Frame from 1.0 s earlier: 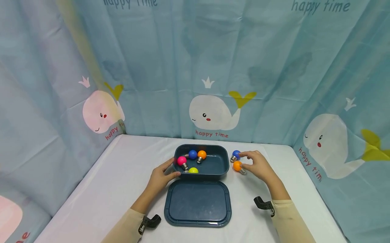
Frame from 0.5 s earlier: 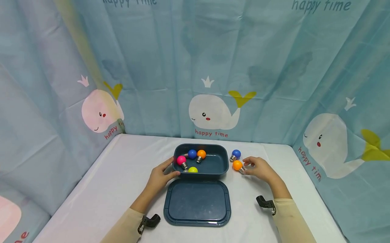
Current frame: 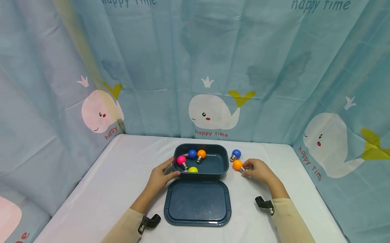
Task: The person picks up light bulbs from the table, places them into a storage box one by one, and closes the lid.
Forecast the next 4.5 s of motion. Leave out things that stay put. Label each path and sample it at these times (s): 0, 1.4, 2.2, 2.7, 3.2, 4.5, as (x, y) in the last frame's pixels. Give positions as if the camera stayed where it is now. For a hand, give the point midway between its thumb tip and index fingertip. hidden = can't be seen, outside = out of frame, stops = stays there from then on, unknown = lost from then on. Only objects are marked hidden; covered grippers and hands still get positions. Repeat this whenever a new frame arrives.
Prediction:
orange light bulb: (238, 165) (237, 161) (221, 150) (207, 149) (197, 151) (190, 162)
right hand: (240, 172) (240, 165) (225, 153) (211, 150) (199, 152) (192, 161)

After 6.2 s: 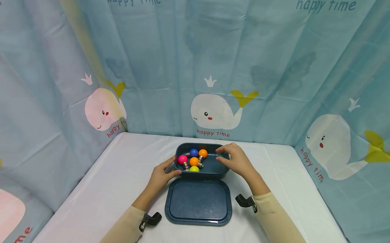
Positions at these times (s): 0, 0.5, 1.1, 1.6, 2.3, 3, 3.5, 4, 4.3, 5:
blue light bulb: (237, 154) (237, 154) (237, 154) (237, 154) (237, 154) (238, 152) (239, 150) (233, 147) (227, 147) (219, 150)
right hand: (212, 157) (222, 153) (238, 149) (237, 153) (236, 154) (237, 152) (237, 150) (231, 148) (224, 147) (215, 150)

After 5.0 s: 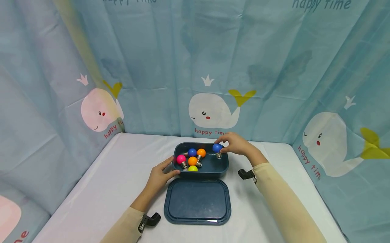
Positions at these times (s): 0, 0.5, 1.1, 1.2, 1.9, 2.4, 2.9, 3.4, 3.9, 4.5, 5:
blue light bulb: (217, 149) (214, 151) (213, 155) (213, 155) (213, 157) (218, 154) stops
right hand: (213, 149) (210, 152) (209, 155) (209, 155) (209, 156) (209, 154) (214, 154) (218, 162) (226, 172) (228, 182) (227, 190)

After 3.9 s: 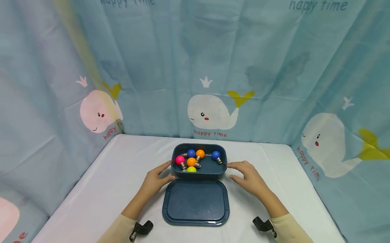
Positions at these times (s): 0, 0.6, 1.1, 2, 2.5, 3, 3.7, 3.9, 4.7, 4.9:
dark blue box lid: (196, 202) (196, 202) (196, 202) (197, 202) (198, 200) (199, 194) (201, 180) (203, 174) stops
left hand: (169, 170) (167, 182) (165, 190) (164, 197) (164, 196) (164, 190) (164, 183) (164, 183) stops
right hand: (225, 173) (226, 183) (225, 191) (224, 197) (226, 194) (228, 192) (233, 188) (233, 186) (233, 178) (233, 179)

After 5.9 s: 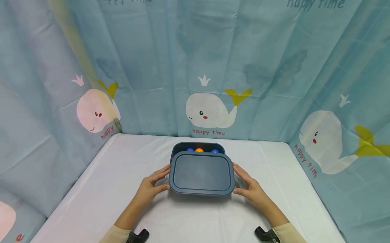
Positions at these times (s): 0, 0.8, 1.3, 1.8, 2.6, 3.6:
dark blue box lid: (202, 173) (200, 164) (199, 159) stops
left hand: (165, 180) (166, 170) (166, 163) stops
right hand: (231, 180) (226, 168) (222, 162) (222, 160) (221, 161) (222, 163)

